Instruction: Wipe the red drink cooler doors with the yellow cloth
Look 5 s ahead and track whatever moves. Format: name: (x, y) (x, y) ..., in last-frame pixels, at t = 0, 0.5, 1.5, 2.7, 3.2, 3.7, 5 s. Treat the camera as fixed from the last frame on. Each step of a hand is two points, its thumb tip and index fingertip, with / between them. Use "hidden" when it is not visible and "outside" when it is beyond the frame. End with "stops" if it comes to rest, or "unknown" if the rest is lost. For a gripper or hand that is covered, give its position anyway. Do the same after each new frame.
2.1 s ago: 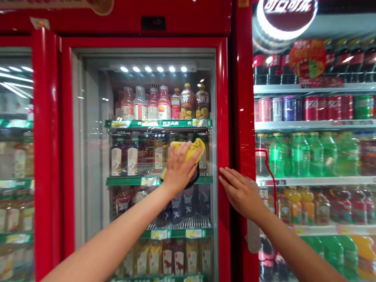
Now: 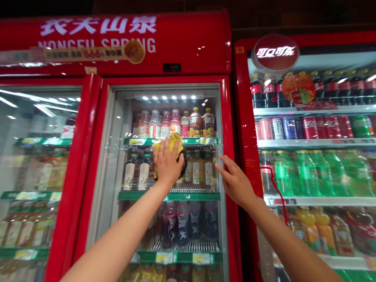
yellow cleaning cloth: (169, 150) (145, 163) (120, 173) (110, 162) (82, 165) (92, 124) (77, 215)
left hand: (186, 156)/(184, 142) (160, 167)/(157, 152) (135, 177)/(136, 162) (120, 168)/(121, 154) (103, 168)/(100, 153) (105, 124)/(108, 115) (94, 218)/(99, 202)
right hand: (225, 174)/(212, 164) (210, 179)/(200, 168) (171, 185)/(163, 176) (155, 191)/(149, 183) (151, 192)/(144, 184) (145, 184)/(141, 175) (127, 210)/(118, 196)

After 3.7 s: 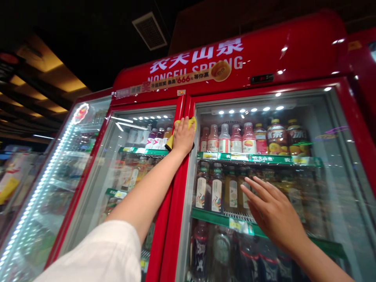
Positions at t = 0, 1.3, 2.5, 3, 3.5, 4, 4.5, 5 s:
yellow cleaning cloth: (183, 132) (174, 220) (193, 183) (199, 175) (214, 165) (233, 167) (261, 164) (286, 166)
left hand: (193, 132)/(194, 124) (186, 227)/(191, 210) (205, 187)/(206, 171) (212, 178)/(212, 162) (228, 170)/(229, 154) (249, 175)/(257, 156) (277, 177)/(291, 159) (306, 179)/(322, 162)
right hand: (250, 201)/(241, 188) (221, 228)/(212, 209) (244, 211)/(233, 200) (269, 213)/(256, 201) (293, 215)/(279, 202) (333, 223)/(311, 208) (370, 239)/(340, 219) outside/(371, 217)

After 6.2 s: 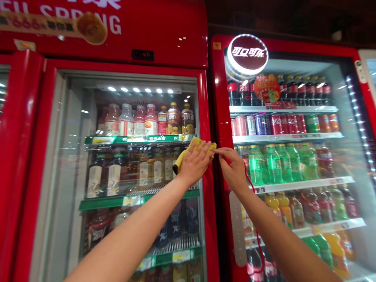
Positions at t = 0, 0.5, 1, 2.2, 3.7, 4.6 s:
yellow cleaning cloth: (194, 154) (183, 144) (161, 135) (104, 166) (56, 142) (103, 139)
left hand: (208, 156)/(213, 147) (196, 149)/(200, 138) (174, 139)/(176, 127) (124, 167)/(126, 150) (78, 142)/(75, 128) (123, 139)/(127, 125)
right hand: (220, 154)/(210, 151) (213, 155)/(203, 149) (197, 160)/(190, 160) (158, 174)/(148, 171) (119, 172)/(112, 171) (159, 159)/(149, 155)

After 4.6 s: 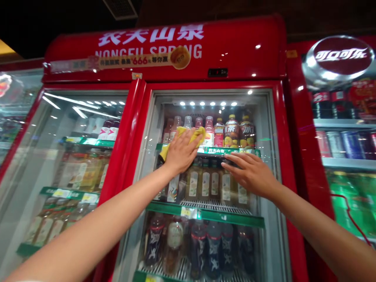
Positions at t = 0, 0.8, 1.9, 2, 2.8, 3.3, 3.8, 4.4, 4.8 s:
yellow cleaning cloth: (182, 143) (213, 124) (261, 142) (261, 136) (267, 130) (251, 116) (219, 118) (215, 130) (190, 131)
left hand: (197, 145)/(202, 132) (228, 129)/(230, 116) (280, 147)/(285, 136) (282, 139)/(285, 128) (289, 136)/(289, 128) (269, 123)/(269, 112) (240, 120)/(236, 109) (232, 133)/(232, 122) (208, 134)/(207, 122)
right hand: (233, 169)/(222, 164) (262, 159)/(248, 152) (290, 174)/(278, 173) (289, 175)/(279, 175) (290, 165)/(290, 172) (276, 171)/(293, 177) (273, 150)/(279, 157) (255, 143)/(243, 133) (248, 145)/(241, 131)

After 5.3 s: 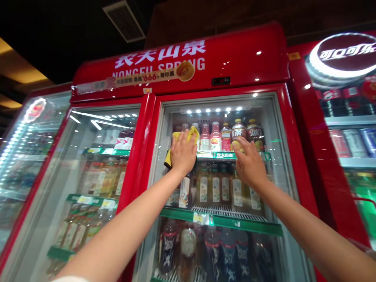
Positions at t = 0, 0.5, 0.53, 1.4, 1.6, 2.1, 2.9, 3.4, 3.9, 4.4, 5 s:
yellow cleaning cloth: (182, 144) (172, 151) (172, 151) (163, 153) (144, 141) (147, 122) (142, 165) (135, 214) (133, 239) (117, 230) (112, 251)
left hand: (197, 145)/(196, 133) (183, 150)/(183, 138) (184, 151)/(185, 139) (173, 151)/(181, 142) (156, 146)/(163, 137) (159, 125)/(162, 115) (154, 169)/(160, 157) (143, 221)/(155, 203) (138, 252)/(153, 240) (120, 241)/(127, 233) (109, 254)/(119, 235)
right hand: (239, 155)/(229, 144) (209, 165)/(198, 158) (207, 165)/(196, 158) (200, 169)/(191, 160) (200, 170)/(190, 161) (200, 169)/(190, 160) (201, 176)/(192, 163) (205, 231)/(195, 212) (190, 273)/(179, 242) (133, 273)/(130, 250) outside/(124, 265)

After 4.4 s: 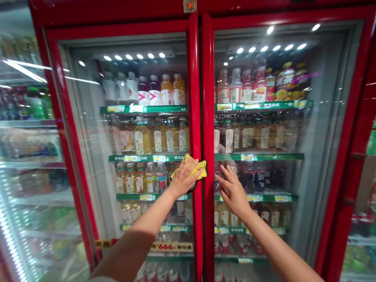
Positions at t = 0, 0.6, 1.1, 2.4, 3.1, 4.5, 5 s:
yellow cleaning cloth: (190, 169) (193, 181) (196, 186) (220, 182) (215, 182) (120, 138) (95, 34)
red-framed glass cooler door: (138, 168) (138, 168) (138, 168) (137, 171) (143, 182) hidden hidden
left hand: (193, 176)/(203, 168) (191, 183)/(193, 171) (197, 170)/(195, 169) (198, 168)/(195, 164) (195, 165)/(193, 176) (110, 221)/(103, 165) (113, 214)/(111, 160)
right hand: (223, 187)/(213, 176) (202, 201)/(202, 188) (205, 204)/(198, 189) (218, 180)/(221, 167) (215, 181)/(216, 169) (130, 150)/(112, 109) (127, 75)/(71, 8)

